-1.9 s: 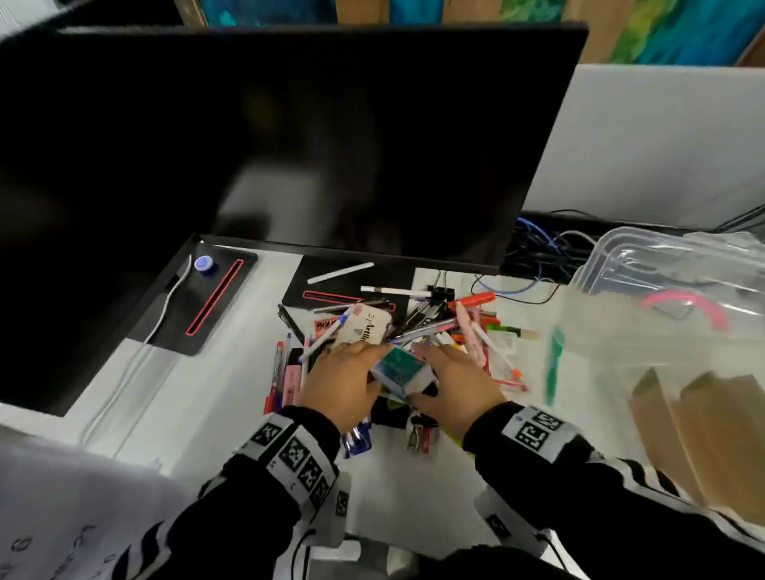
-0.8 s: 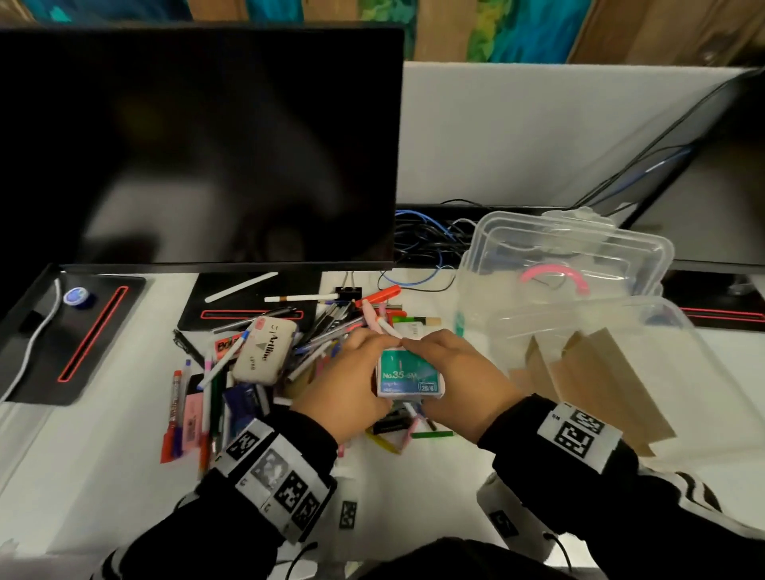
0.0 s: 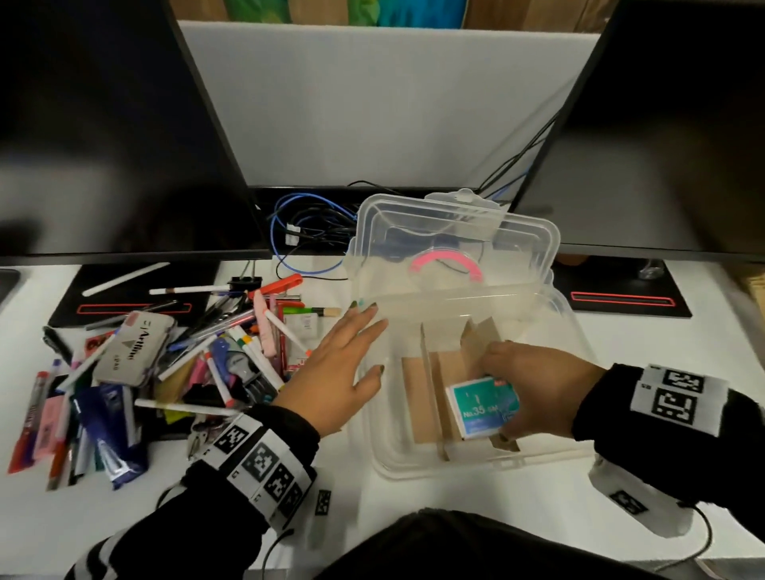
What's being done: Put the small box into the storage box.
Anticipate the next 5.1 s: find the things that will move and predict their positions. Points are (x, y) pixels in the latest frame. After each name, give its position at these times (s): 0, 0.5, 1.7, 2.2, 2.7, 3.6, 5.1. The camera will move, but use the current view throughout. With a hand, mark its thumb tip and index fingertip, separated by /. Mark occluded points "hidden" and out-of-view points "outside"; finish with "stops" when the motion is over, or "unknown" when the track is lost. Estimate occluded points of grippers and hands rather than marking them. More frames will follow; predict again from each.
small teal staple box: (483, 407) (463, 422) (454, 422) (464, 422) stops
Artline stamp pad box: (134, 347) (134, 347) (134, 347) (134, 347) (139, 337) (141, 339) (538, 327)
left hand: (383, 365)/(392, 314) (376, 350)/(375, 285) (379, 346)/(381, 292) (304, 351)/(321, 323) (123, 361)/(123, 339) (143, 377)/(102, 350) (371, 343)/(387, 310)
right hand: (486, 432)/(460, 377) (467, 436)/(455, 392) (467, 426)/(458, 420) (370, 375)/(386, 384) (210, 379)/(203, 370) (197, 392)/(204, 356) (541, 321)/(536, 281)

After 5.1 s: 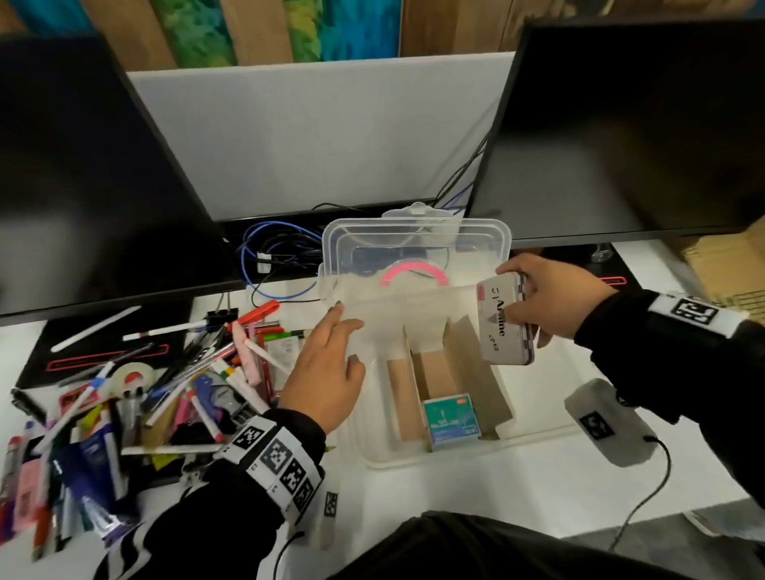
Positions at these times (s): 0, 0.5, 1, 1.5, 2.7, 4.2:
Artline stamp pad box: (506, 318) (503, 354) (502, 389) hidden hidden (505, 363)
right hand: (506, 312)/(497, 276) (502, 343)/(493, 333) (479, 354)/(482, 361) (463, 331)/(466, 339) (480, 353)/(478, 360) (495, 327)/(496, 324)

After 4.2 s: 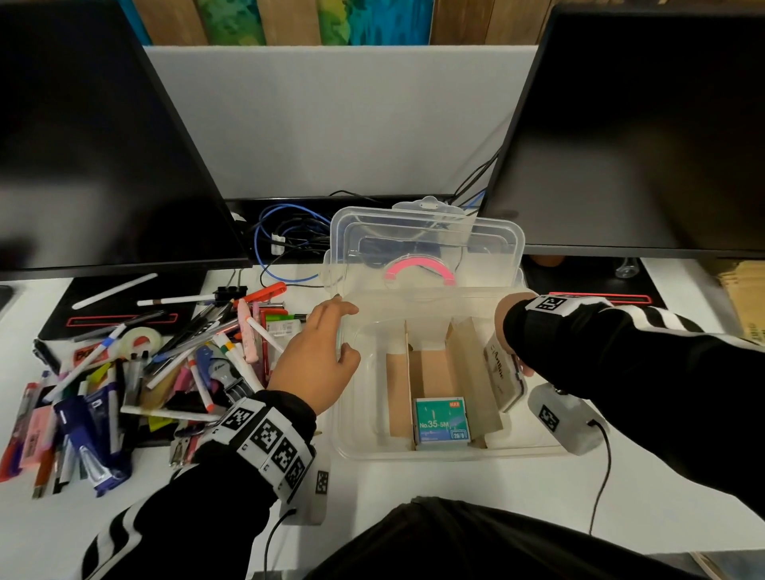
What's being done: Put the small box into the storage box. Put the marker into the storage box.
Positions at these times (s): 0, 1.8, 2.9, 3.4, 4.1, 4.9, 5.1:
left hand: (348, 346)/(358, 311) (352, 343)/(364, 315) (353, 343)/(364, 316) (353, 338)/(362, 312) (259, 352)/(266, 328) (141, 410)/(163, 395) (147, 404)/(170, 386)

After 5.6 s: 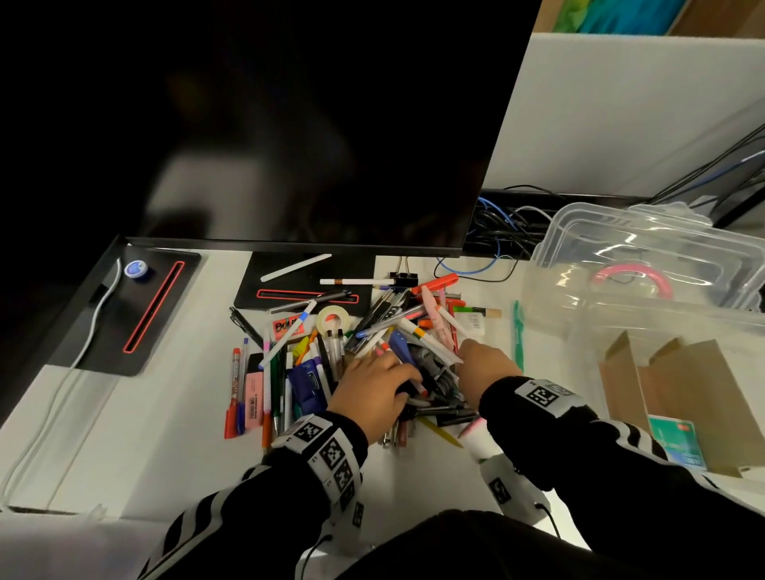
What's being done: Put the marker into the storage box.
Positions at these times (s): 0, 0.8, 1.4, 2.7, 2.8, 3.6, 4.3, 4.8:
bunch of white markers with colored bands: (432, 343) (407, 367) (389, 357) (462, 322) (462, 323) (469, 351) (584, 338) (690, 302)
white marker with blue band: (288, 334) (288, 334) (288, 334) (291, 321) (291, 315) (462, 386) (517, 333) (647, 304)
left hand: (408, 385)/(423, 366) (406, 407)/(416, 404) (361, 399)/(392, 393) (286, 353)/(284, 321) (282, 344)/(285, 317) (432, 376)/(456, 364) (510, 347)/(514, 339) (643, 319)/(658, 297)
right hand: (460, 364)/(461, 358) (426, 398)/(423, 407) (381, 375)/(380, 385) (485, 351)/(488, 339) (484, 351)/(488, 343) (468, 379)/(492, 397) (549, 341)/(539, 341) (635, 302)/(616, 309)

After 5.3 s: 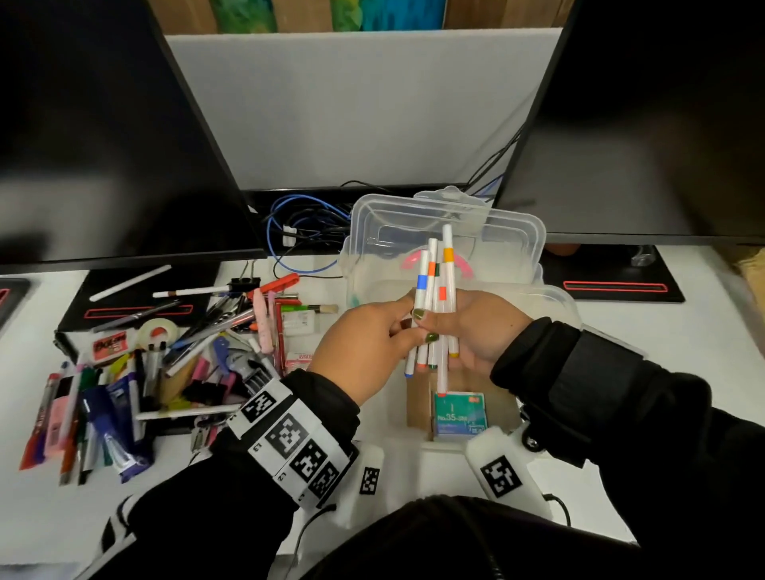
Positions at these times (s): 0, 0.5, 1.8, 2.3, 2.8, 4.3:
bunch of white markers with colored bands: (440, 306) (420, 360) hidden (396, 373) (385, 382) (385, 382)
white marker with blue band: (417, 311) (398, 359) hidden (375, 372) (369, 400) hidden
left hand: (426, 326)/(440, 287) (381, 383)/(383, 316) (358, 432)/(380, 322) (360, 433)/(378, 326) (363, 438)/(375, 326) (184, 360)/(185, 350)
right hand: (412, 316)/(403, 310) (408, 370)/(403, 367) unknown

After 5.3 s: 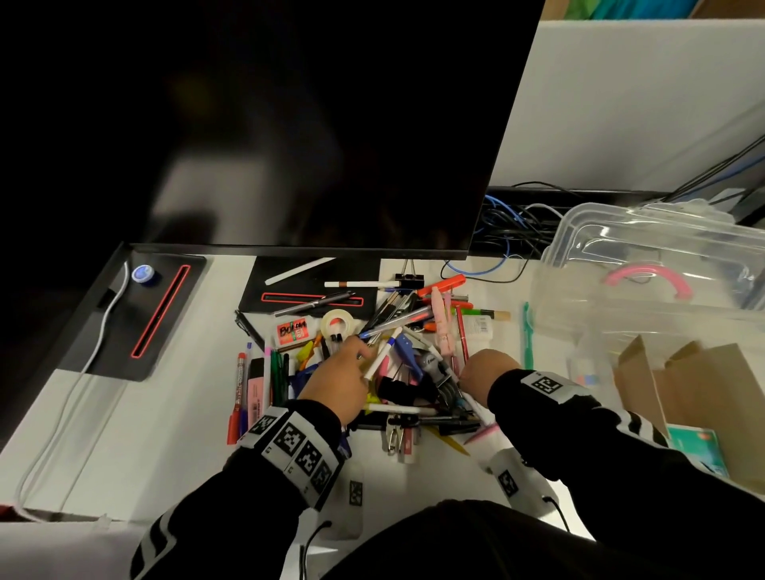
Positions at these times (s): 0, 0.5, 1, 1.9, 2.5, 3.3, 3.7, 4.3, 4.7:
white marker with purple band: (381, 356) (397, 337) (424, 351) (431, 332) (439, 336) (443, 327) (411, 335) (405, 348) (409, 342)
white marker with gray band: hidden (469, 352) (433, 334) (443, 332) (449, 341) (452, 325) (422, 340) (417, 354) (422, 351)
white marker with brown band: (361, 283) (361, 283) (361, 283) (369, 283) (375, 291) (366, 296) (399, 333) (400, 354) (404, 350)
left hand: (358, 376)/(371, 353) (365, 375)/(386, 348) (405, 378)/(412, 359) (330, 291)/(342, 275) (344, 303)/(343, 289) (361, 284)/(366, 282) (403, 306)/(399, 289) (299, 279)/(304, 280) (296, 289)/(301, 266)
right hand: (467, 375)/(474, 379) (460, 365)/(464, 360) (415, 347)/(417, 349) (427, 334)/(439, 342) (433, 340)/(446, 347) (443, 319)/(437, 333) (408, 336)/(401, 346) (399, 353)/(395, 353) (400, 349)/(400, 353)

